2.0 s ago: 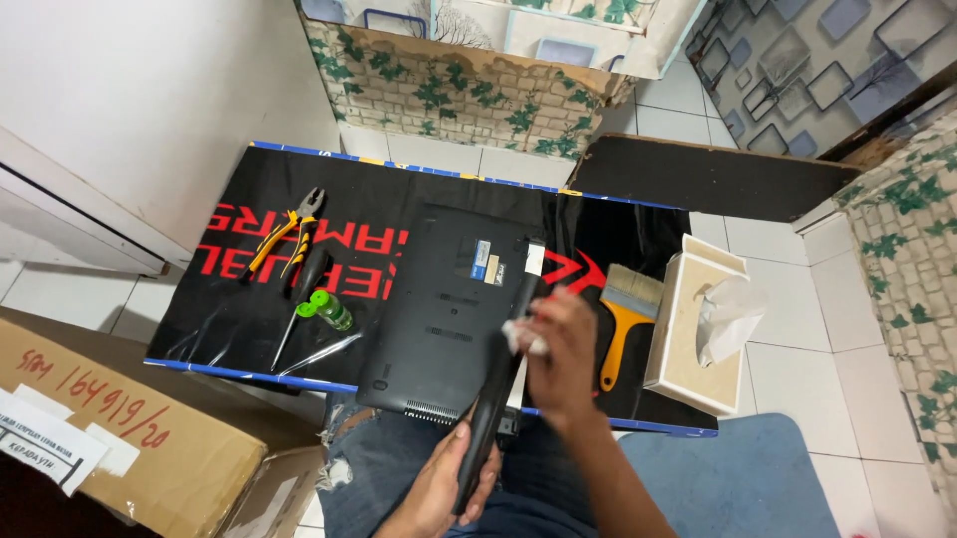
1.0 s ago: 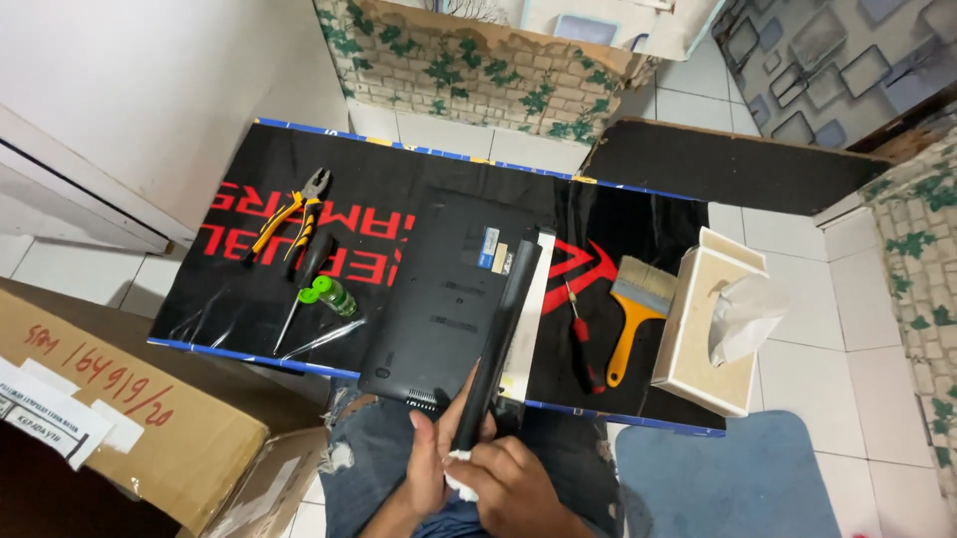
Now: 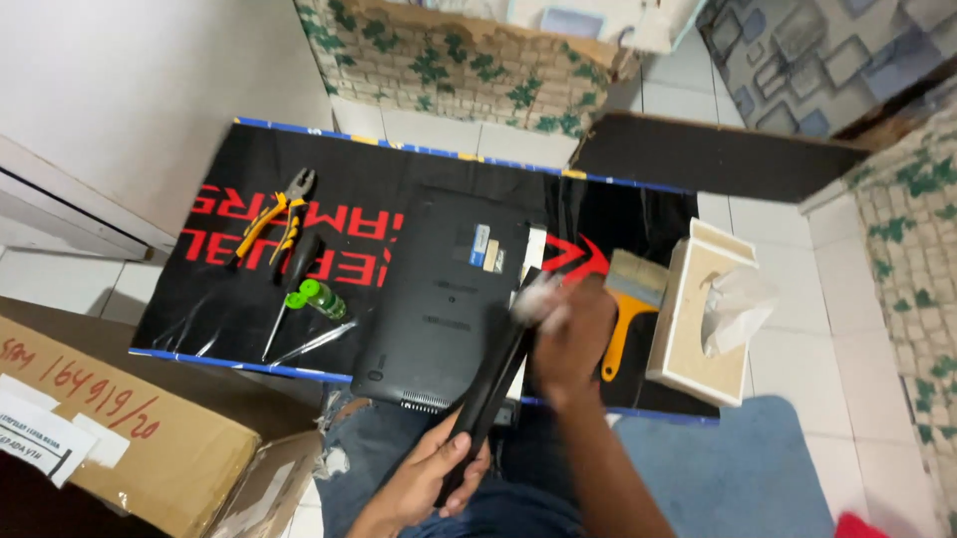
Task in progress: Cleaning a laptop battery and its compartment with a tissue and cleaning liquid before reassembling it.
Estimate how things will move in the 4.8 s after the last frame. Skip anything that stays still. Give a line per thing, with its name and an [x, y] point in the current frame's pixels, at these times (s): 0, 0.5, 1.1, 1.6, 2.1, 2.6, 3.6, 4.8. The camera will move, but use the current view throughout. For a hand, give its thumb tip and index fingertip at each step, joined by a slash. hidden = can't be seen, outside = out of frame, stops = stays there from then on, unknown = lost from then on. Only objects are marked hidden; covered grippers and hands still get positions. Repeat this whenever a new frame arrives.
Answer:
long black laptop battery: [492, 386] [493, 396] [456, 373] [510, 458] [568, 358] [553, 335] [543, 321] [539, 317]
crumpled white tissue: [535, 300] [573, 317] [610, 333] [608, 298] stops
left hand: [469, 436]/[498, 401] [453, 442]/[492, 439] [432, 452]/[477, 416] [448, 499]/[481, 481] [443, 365]/[466, 347] [486, 388]/[491, 374] stops
right hand: [566, 317]/[542, 308] [500, 380]/[503, 359] [610, 346]/[617, 322] [578, 416]/[561, 396] [615, 431]/[613, 412] [561, 393]/[570, 359] [539, 373]/[558, 343] [539, 377]/[550, 345]

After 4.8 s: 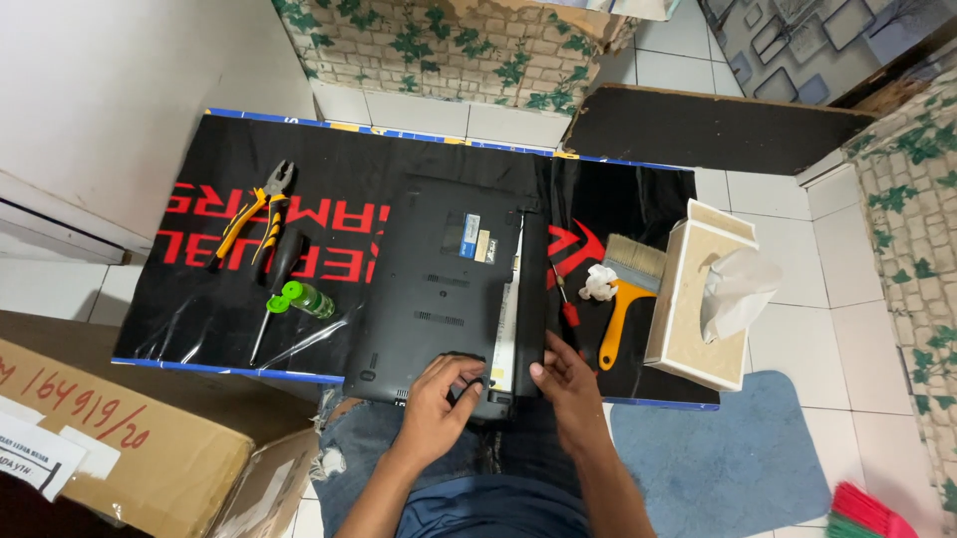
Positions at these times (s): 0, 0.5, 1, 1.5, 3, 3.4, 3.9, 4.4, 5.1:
long black laptop battery: [531, 305] [478, 340] [460, 381] [472, 389] [475, 401] [475, 412] [554, 311] [531, 310] [523, 305]
left hand: [478, 385]/[485, 370] [473, 370]/[452, 309] [462, 397]/[461, 361] [471, 407]/[467, 359] [460, 426]/[460, 380] [451, 404]/[463, 345] [502, 381]/[507, 342] [420, 357]/[425, 332] [430, 365]/[431, 336]
right hand: [532, 367]/[543, 333] [525, 407]/[535, 375] [545, 407]/[554, 397] [551, 414]/[584, 405] [550, 423]/[580, 407] [541, 430]/[491, 430] [538, 367]/[558, 344] [520, 348]/[544, 326] [506, 339]/[533, 321]

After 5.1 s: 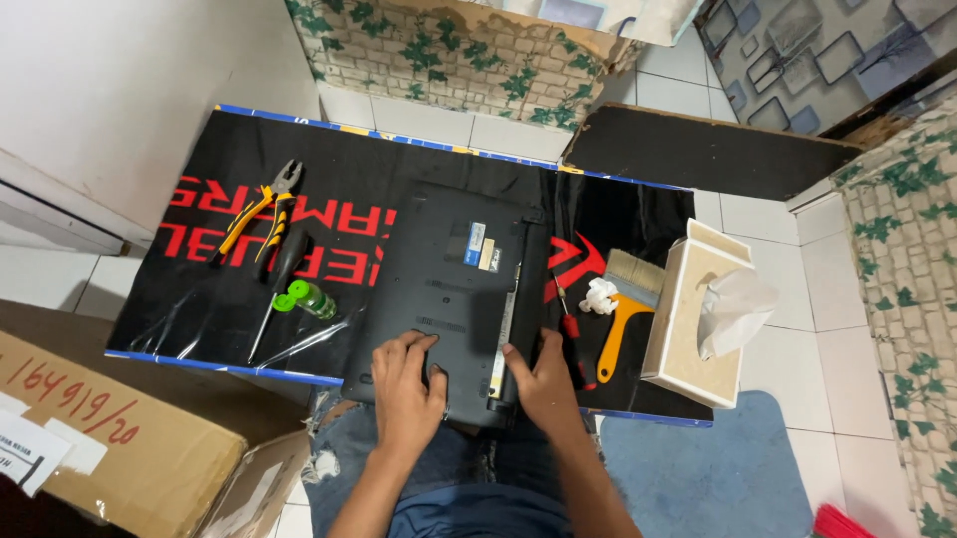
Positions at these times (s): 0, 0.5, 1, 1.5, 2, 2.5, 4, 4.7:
left hand: [433, 369]/[435, 340] [432, 370]/[435, 342] [432, 372]/[435, 344] [431, 368]/[437, 345] [430, 368]/[437, 345] [432, 368]/[438, 343] [436, 370]/[438, 340] [460, 391]/[479, 373]
right hand: [509, 346]/[535, 330] [522, 352]/[550, 330] [531, 349]/[548, 331] [537, 342]/[554, 330] [532, 344]/[547, 335] [528, 344]/[550, 337] [513, 344]/[538, 335] [514, 348]/[536, 337]

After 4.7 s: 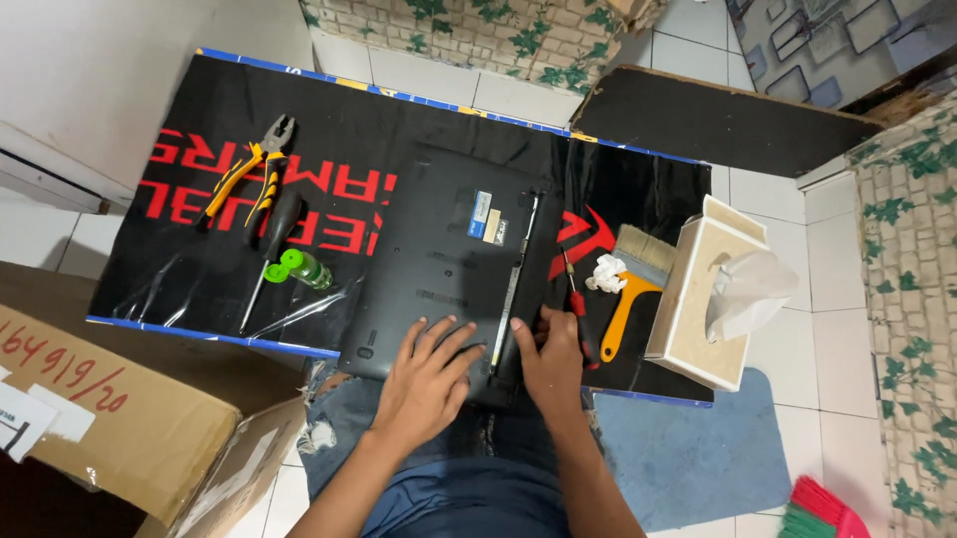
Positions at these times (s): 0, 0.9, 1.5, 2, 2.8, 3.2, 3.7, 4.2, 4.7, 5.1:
left hand: [462, 369]/[482, 350] [483, 363]/[479, 329] [468, 349]/[463, 318] [469, 354]/[466, 322] [474, 354]/[473, 324] [465, 367]/[485, 353] [489, 386]/[487, 362] [500, 405]/[492, 339] [494, 407]/[485, 323] [492, 399]/[472, 319]
right hand: [517, 324]/[539, 313] [517, 321]/[540, 315] [529, 325]/[545, 325] [524, 330]/[542, 325] [515, 322]/[528, 310] [515, 322]/[531, 307] [506, 326]/[535, 294] [488, 222]/[526, 184] [454, 245]/[536, 206] [467, 318]/[503, 267]

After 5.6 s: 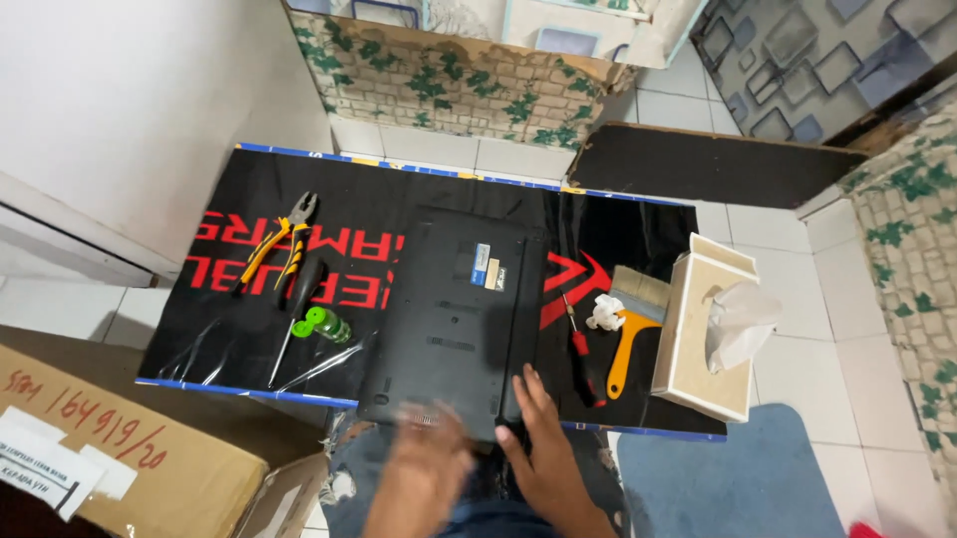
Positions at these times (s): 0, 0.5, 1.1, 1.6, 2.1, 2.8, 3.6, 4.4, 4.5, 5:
crumpled white tissue: [606, 312] [606, 312] [605, 314] [578, 320] [487, 367] [491, 303] [465, 253] [482, 319] [449, 366] [424, 386]
left hand: [466, 458]/[464, 431] [491, 472]/[491, 420] [388, 434]/[385, 423] [381, 433]/[335, 412] [416, 415]/[378, 381] [416, 415]/[380, 380] [414, 411]/[378, 378] [413, 414]/[377, 380] [414, 414]/[377, 380] [396, 419]/[378, 380]
right hand: [501, 430]/[515, 377] [538, 433]/[499, 410] [620, 334]/[617, 306] [580, 336]/[588, 306] [478, 405]/[480, 346] [477, 326]/[488, 288] [457, 271]/[458, 241] [468, 340]/[483, 302] [437, 393]/[442, 351] [418, 422]/[413, 376]

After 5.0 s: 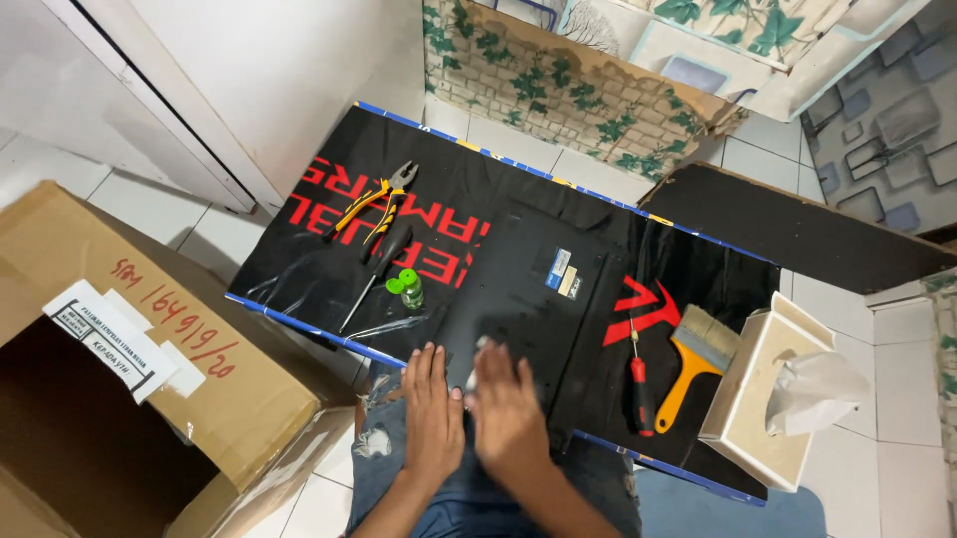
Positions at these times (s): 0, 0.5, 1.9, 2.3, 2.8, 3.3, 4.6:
crumpled white tissue: [476, 368] [462, 373] [515, 345] [542, 350] [545, 348] [547, 345] [519, 404]
left hand: [452, 390]/[442, 349] [434, 396]/[425, 355] [442, 396]/[435, 358] [443, 397]/[436, 359] [443, 396]/[435, 358] [444, 392]/[434, 356] [470, 419]/[454, 381]
right hand: [469, 399]/[476, 355] [457, 407]/[461, 364] [489, 384]/[516, 341] [521, 386]/[543, 344] [529, 383]/[546, 343] [524, 381]/[549, 339] [540, 406]/[525, 393]

